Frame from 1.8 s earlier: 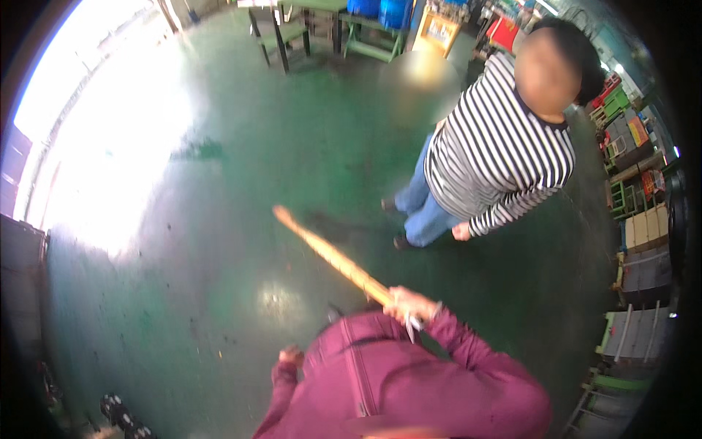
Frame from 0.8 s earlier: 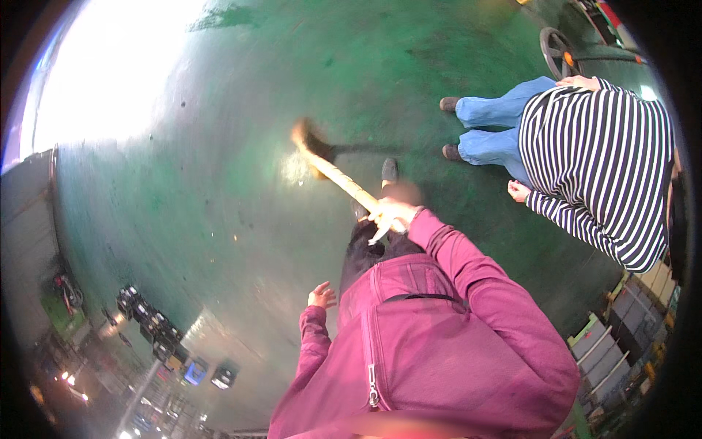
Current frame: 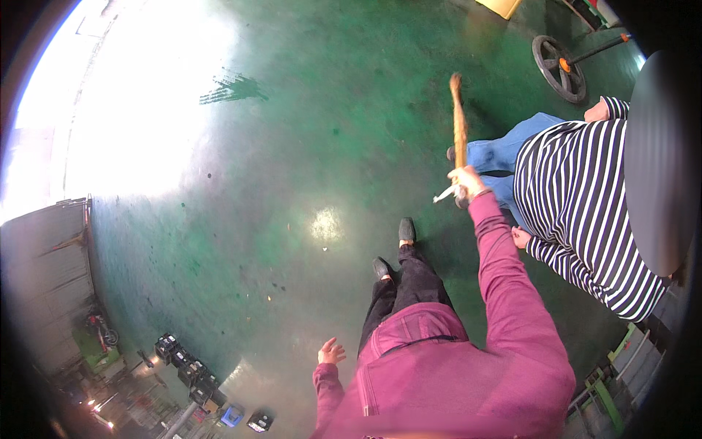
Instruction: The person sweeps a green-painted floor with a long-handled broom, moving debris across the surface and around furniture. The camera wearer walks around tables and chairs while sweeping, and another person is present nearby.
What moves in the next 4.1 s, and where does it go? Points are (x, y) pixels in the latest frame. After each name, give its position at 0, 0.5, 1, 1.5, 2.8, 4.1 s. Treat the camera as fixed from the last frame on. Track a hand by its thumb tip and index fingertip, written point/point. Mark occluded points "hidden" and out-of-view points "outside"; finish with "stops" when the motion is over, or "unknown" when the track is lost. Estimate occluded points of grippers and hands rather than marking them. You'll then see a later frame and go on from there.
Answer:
long-handled straw broom: (460, 134) (336, 234) (423, 120) (456, 92) (472, 60) (368, 37)
left hand: (337, 345)/(336, 339) (331, 305)/(329, 295) (331, 284)/(332, 273) (281, 224)/(282, 217) (258, 214)/(267, 214) (267, 217)/(272, 213)
right hand: (451, 172)/(455, 176) (373, 257)/(375, 259) (451, 191)/(456, 187) (444, 127)/(448, 131) (464, 100)/(469, 105) (382, 104)/(389, 103)

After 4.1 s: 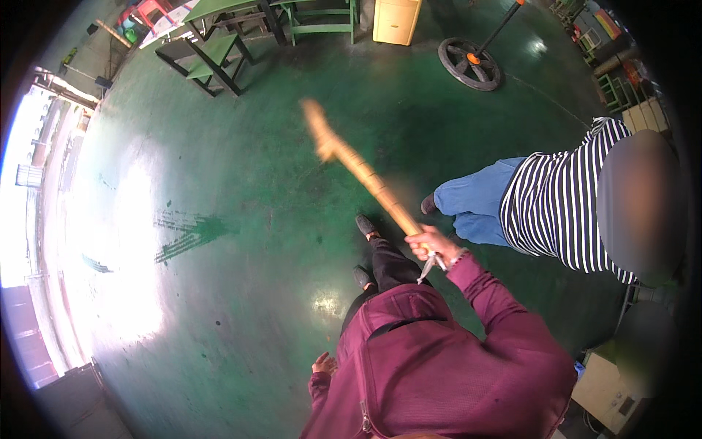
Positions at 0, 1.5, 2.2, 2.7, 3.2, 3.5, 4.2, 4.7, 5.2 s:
long-handled straw broom: (362, 172) (365, 118) (466, 90) (376, 74) (262, 51) (304, 14) (311, 36) (210, 126) (345, 245)
left hand: (324, 357)/(324, 350) (303, 219)/(307, 220) (263, 196)/(266, 196) (251, 136)/(252, 135) (261, 179)/(267, 179) (268, 133)/(273, 135) (339, 146)/(334, 154) (273, 143)/(276, 140) (314, 202)/(317, 201)
right hand: (411, 242)/(412, 235) (394, 174)/(399, 176) (453, 113)/(456, 117) (356, 113)/(366, 107) (300, 61)/(299, 64) (333, 29)/(336, 30) (341, 39)/(342, 39) (256, 68)/(249, 74) (300, 175)/(310, 175)

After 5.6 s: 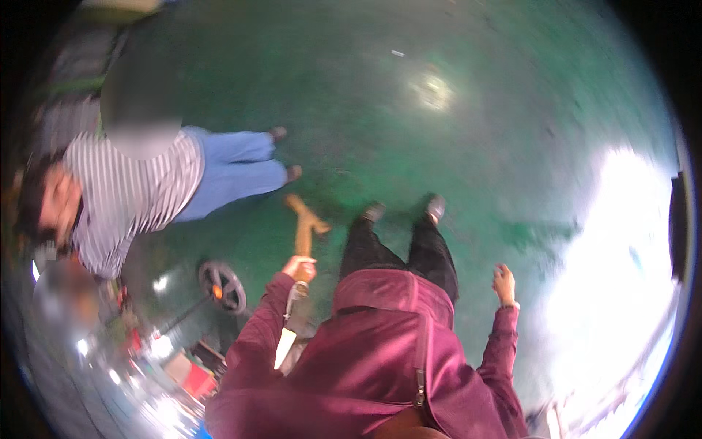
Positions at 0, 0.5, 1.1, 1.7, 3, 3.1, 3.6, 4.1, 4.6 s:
long-handled straw broom: (304, 234) (490, 171) (367, 127) (447, 67) (407, 14) (421, 13) outside outside outside
left hand: (314, 260)/(304, 263) (491, 204)/(489, 207) (377, 192)/(368, 180) (455, 116)/(448, 109) (423, 53)/(415, 55) (438, 55)/(425, 51) outside (276, 6)/(281, 11) outside
right hand: (497, 270)/(498, 265) (471, 330)/(467, 327) (527, 264)/(524, 258) (509, 260)/(505, 257) (573, 131)/(568, 129) (573, 131)/(567, 129) (557, 107)/(554, 111) outside/(480, 3) outside

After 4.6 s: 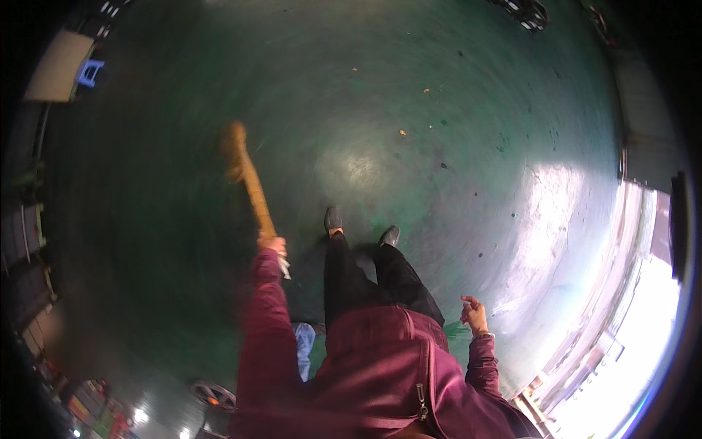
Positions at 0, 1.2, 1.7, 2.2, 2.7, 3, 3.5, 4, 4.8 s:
long-handled straw broom: (251, 184) (278, 90) (408, 84) (489, 114) (395, 53) (471, 115) (474, 49) outside (540, 108)
left hand: (277, 235)/(277, 241) (284, 129)/(272, 129) (384, 115)/(383, 131) (444, 113)/(444, 104) (388, 80)/(381, 71) (453, 144)/(448, 141) (442, 64)/(439, 67) (393, 10)/(386, 6) (519, 98)/(517, 95)
right hand: (466, 305)/(463, 300) (468, 266)/(465, 259) (454, 269)/(451, 264) (413, 284)/(413, 279) (443, 262)/(441, 257) (462, 269)/(458, 268) (485, 234)/(480, 236) (481, 211)/(476, 210) (455, 207)/(452, 204)

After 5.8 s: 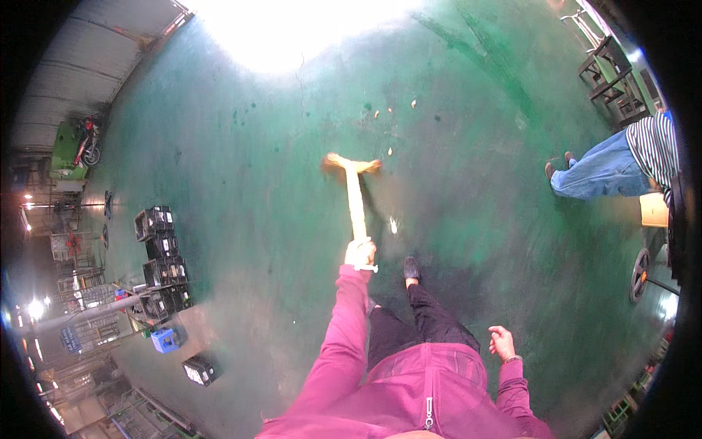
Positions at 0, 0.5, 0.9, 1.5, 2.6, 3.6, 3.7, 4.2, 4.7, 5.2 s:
long-handled straw broom: (354, 200) (458, 256) (484, 289) (356, 151) (470, 174) (558, 205) (549, 180) (445, 53) (528, 76) (530, 82)
left hand: (368, 241)/(365, 245) (409, 330)/(414, 306) (470, 317)/(464, 315) (341, 202)/(343, 188) (439, 206)/(439, 200) (548, 220)/(547, 220) (534, 193)/(533, 191) (449, 82)/(445, 79) (514, 100)/(511, 94) (518, 92)/(515, 93)
right hand: (494, 334)/(490, 330) (486, 336)/(483, 331) (466, 368)/(465, 363) (479, 335)/(477, 328) (504, 357)/(502, 354) (544, 274)/(541, 270) (540, 272)/(537, 268) (550, 245)/(546, 242) (557, 231)/(552, 228) (590, 215)/(586, 213)

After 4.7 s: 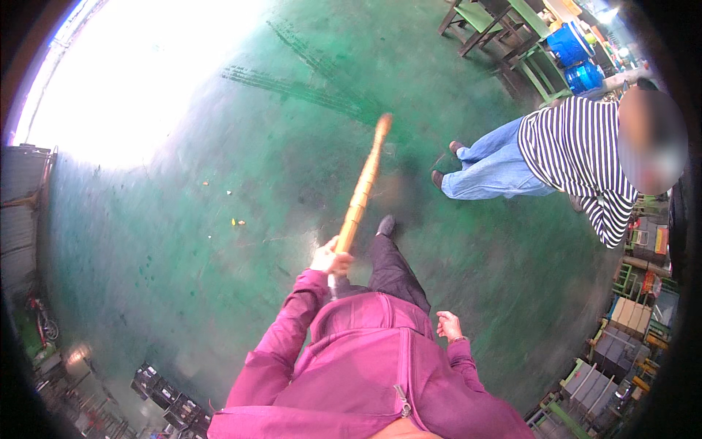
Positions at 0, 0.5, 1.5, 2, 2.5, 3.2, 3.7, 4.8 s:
long-handled straw broom: (363, 192) (373, 166) (424, 85) (386, 72) (248, 64) (459, 140) (501, 148) (507, 93)
left hand: (350, 257)/(347, 239) (359, 209)/(357, 204) (424, 131)/(418, 122) (383, 100)/(377, 98) (281, 85)/(276, 87) (423, 154)/(426, 151) (488, 154)/(484, 153) (490, 94)/(489, 96)
right hand: (442, 318)/(438, 314) (480, 279)/(476, 276) (475, 267)/(471, 264) (473, 265)/(469, 261) (479, 219)/(474, 216) (471, 243)/(465, 241) (502, 226)/(497, 224) (499, 154)/(493, 152)

